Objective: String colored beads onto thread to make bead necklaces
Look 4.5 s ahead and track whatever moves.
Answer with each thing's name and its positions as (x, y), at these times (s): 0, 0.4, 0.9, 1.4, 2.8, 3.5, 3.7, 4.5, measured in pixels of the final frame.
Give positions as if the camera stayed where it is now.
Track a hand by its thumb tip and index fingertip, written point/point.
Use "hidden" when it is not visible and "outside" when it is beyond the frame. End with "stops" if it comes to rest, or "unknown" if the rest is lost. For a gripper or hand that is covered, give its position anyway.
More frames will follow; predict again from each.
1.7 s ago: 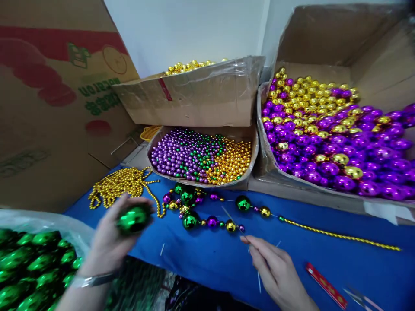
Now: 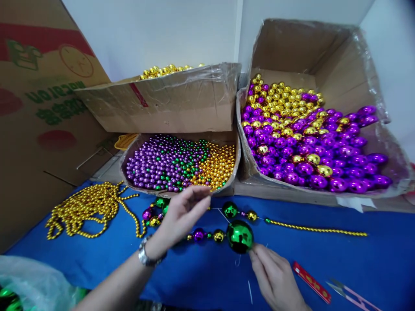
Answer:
multicolored bead necklace: (160, 213) (160, 213) (160, 213) (160, 213) (177, 212) (215, 236) (217, 234) (176, 207)
long beading needle: (227, 219) (233, 218) (235, 206) (236, 213) (266, 216) (279, 204) (279, 204) (262, 209)
large green bead: (239, 237) (244, 234) (247, 224) (249, 229) (270, 251) stops
small gold bead: hidden hidden (224, 180) (229, 195) hidden (286, 252) stops
medium purple bead: hidden hidden hidden hidden hidden hidden (282, 159) (247, 179)
left hand: (209, 201)/(212, 190) (217, 175)/(214, 174) (222, 178)/(224, 176) (228, 193)/(232, 192) (261, 213)/(262, 217) (287, 167)/(284, 165) (292, 157)/(293, 152) (254, 179)/(253, 172)
right hand: (255, 257)/(249, 264) (258, 254)/(253, 260) (259, 246)/(256, 255) (263, 249)/(257, 255) (274, 239)/(266, 222) (291, 236)/(275, 229) (292, 239)/(278, 230) (282, 244)/(276, 231)

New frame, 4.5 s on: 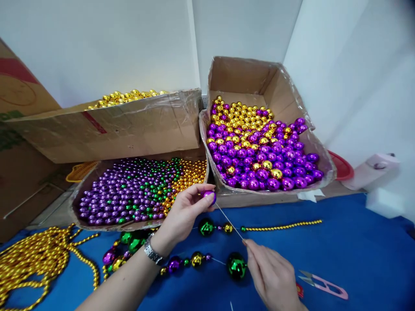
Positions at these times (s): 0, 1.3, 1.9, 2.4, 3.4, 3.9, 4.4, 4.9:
multicolored bead necklace: (133, 245) (129, 259) (124, 249) (125, 250) (180, 269) (132, 254) stops
long beading needle: (230, 223) (222, 222) (217, 225) (220, 225) (238, 211) (223, 218) stops
medium purple bead: (209, 198) (235, 240) (229, 238) (232, 238) (251, 234) (239, 240) (238, 241) (236, 238)
small green bead: hidden hidden (200, 205) (215, 210) (243, 220) (229, 226) stops
medium gold bead: hidden hidden hidden hidden (238, 172) (212, 199) (206, 201) (214, 212)
left hand: (214, 196)/(215, 189) (175, 189)/(172, 191) (199, 202)/(204, 204) (213, 213)/(218, 207) (241, 171)/(242, 166) (211, 197)/(214, 190) (206, 201)/(208, 190) (220, 217)/(215, 200)
right hand: (250, 254)/(244, 242) (249, 261)/(243, 251) (243, 257)/(235, 250) (247, 255)/(238, 246) (263, 253)/(253, 248) (252, 261)/(244, 254) (251, 262)/(244, 253) (250, 254)/(243, 247)

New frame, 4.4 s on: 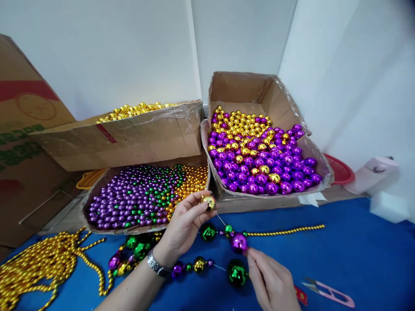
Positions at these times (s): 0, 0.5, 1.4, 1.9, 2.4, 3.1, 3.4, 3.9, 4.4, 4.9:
multicolored bead necklace: (139, 252) (140, 253) (140, 254) (142, 254) (141, 256) (143, 256) (150, 277) (134, 252) (149, 253) (155, 251)
long beading needle: (222, 221) (223, 224) hidden hidden (220, 220) (211, 221) (209, 215) (212, 218) (231, 225) (257, 234)
large green bead: (237, 273) (237, 273) (237, 273) (237, 273) (237, 273) (237, 273) (237, 273) (237, 273) (242, 264) (191, 279)
medium purple bead: (239, 243) (237, 240) (232, 246) (235, 251) (242, 251) (237, 248) (235, 242) (237, 244) (254, 254) (245, 256)
small green bead: (229, 229) (227, 229) (221, 235) (226, 241) (236, 240) (229, 239) (227, 232) (228, 233) hidden hidden
medium gold bead: (207, 203) (215, 213) (210, 228) (215, 233) (228, 231) (220, 231) (217, 224) (219, 226) (242, 239) (268, 264)
small light purple bead: hidden hidden hidden hidden hidden hidden (196, 201) (202, 211) hidden hidden
left hand: (207, 204)/(210, 193) (221, 218)/(216, 203) (211, 224)/(216, 213) (217, 227)/(226, 216) (181, 192)/(182, 193) (190, 188)/(190, 187) (196, 200)/(200, 197) (202, 209)/(203, 206) (237, 231)/(235, 226) (268, 239)/(269, 239)
right hand: (252, 263)/(244, 254) (251, 255)/(244, 249) (245, 258)/(243, 248) (245, 252)/(242, 245) (252, 253)/(250, 244) (248, 252)/(246, 244) (246, 246)/(245, 239) (249, 249)/(248, 242) (259, 255)/(257, 246) (277, 255)/(269, 239)

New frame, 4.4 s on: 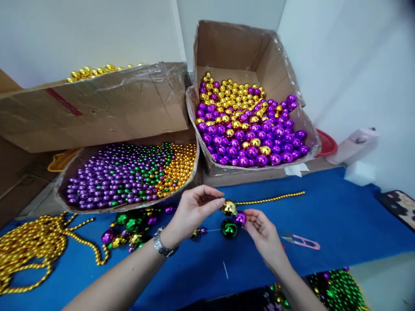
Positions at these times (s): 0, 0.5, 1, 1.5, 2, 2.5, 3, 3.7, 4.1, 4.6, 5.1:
multicolored bead necklace: (134, 229) (137, 227) (137, 229) (134, 233) (138, 228) (123, 247) (121, 248) (131, 242) (134, 240) (104, 248) (79, 253)
long beading needle: (219, 197) (243, 203) (262, 185) (308, 177) (271, 178) (288, 173) (294, 183) (282, 177) (292, 167) (218, 66) (121, 1)
large green bead: (229, 229) (177, 247) (177, 247) (177, 247) (177, 247) (177, 247) (177, 247) hidden hidden (144, 276) hidden
small gold bead: hidden hidden hidden (206, 228) (193, 242) (193, 242) (193, 242) hidden hidden (163, 257) hidden
medium purple bead: (240, 219) (232, 222) (224, 224) (215, 227) (205, 241) (205, 241) (205, 241) hidden hidden (176, 240) hidden
small green bead: hidden hidden hidden (225, 226) (216, 239) (216, 239) (216, 239) (228, 240) (211, 233) (178, 220) hidden
medium gold bead: (229, 208) (253, 227) (259, 236) (235, 224) (228, 238) (228, 238) (228, 238) (228, 238) (236, 231) (177, 218) (168, 188)
small light purple bead: hidden hidden hidden (245, 222) (239, 232) (239, 232) (239, 232) (239, 232) (239, 232) (194, 198) (181, 174)
left hand: (224, 201)/(222, 197) (254, 206)/(255, 205) (259, 236)/(257, 208) (198, 237)/(205, 231) (152, 248)/(151, 229) (122, 254)/(121, 241) (121, 266)/(126, 250) (229, 240)/(232, 229) (232, 234)/(235, 229) (186, 206)/(186, 212) (187, 195)/(187, 182)
right hand: (245, 220)/(244, 213) (261, 219)/(254, 206) (261, 215)/(254, 211) (295, 202)/(291, 199) (263, 204)/(258, 200) (278, 205)/(275, 200) (283, 207)/(282, 203) (274, 213)/(268, 207) (283, 204)/(276, 197) (210, 123)/(204, 122) (138, 87)/(132, 92)

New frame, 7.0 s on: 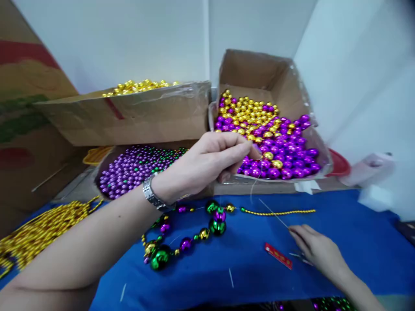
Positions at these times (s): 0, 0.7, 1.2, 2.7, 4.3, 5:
multicolored bead necklace: (162, 242) (272, 229) (233, 221) (236, 236) (231, 263) (216, 265)
long beading needle: (274, 214) (310, 226) (313, 232) stops
large green bead: (217, 226) (264, 228) (262, 223) (246, 231) (250, 237) (245, 237)
medium purple bead: (220, 215) (265, 209) (279, 215) (252, 217) (252, 226) (250, 226)
small green bead: hidden hidden (294, 212) (259, 209) (262, 219) hidden
left hand: (254, 148)/(259, 163) (308, 156)/(292, 168) (299, 172)/(291, 181) (300, 194)/(290, 204) (300, 178)/(281, 194) (290, 236)/(278, 244)
right hand: (293, 234)/(288, 232) (325, 242)/(324, 245) (315, 206)/(315, 201) (290, 183)/(279, 180) unknown

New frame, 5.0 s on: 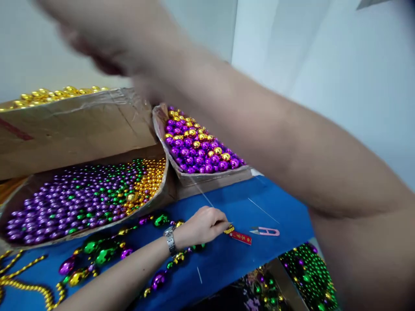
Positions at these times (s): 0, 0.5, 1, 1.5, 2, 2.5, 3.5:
multicolored bead necklace: (160, 280) (156, 273) (156, 267) (161, 256) (164, 255) stops
large green bead: (185, 239) (190, 238) (187, 231) hidden hidden hidden hidden
medium purple bead: (191, 226) (197, 225) (193, 219) (192, 219) (191, 219) (190, 217) (189, 213)
left hand: (232, 223)/(226, 233) (215, 205)/(216, 216) (206, 205)/(211, 200) (201, 208)/(212, 195) (205, 202)/(208, 195) (204, 211)/(216, 201) (178, 199)/(179, 209)

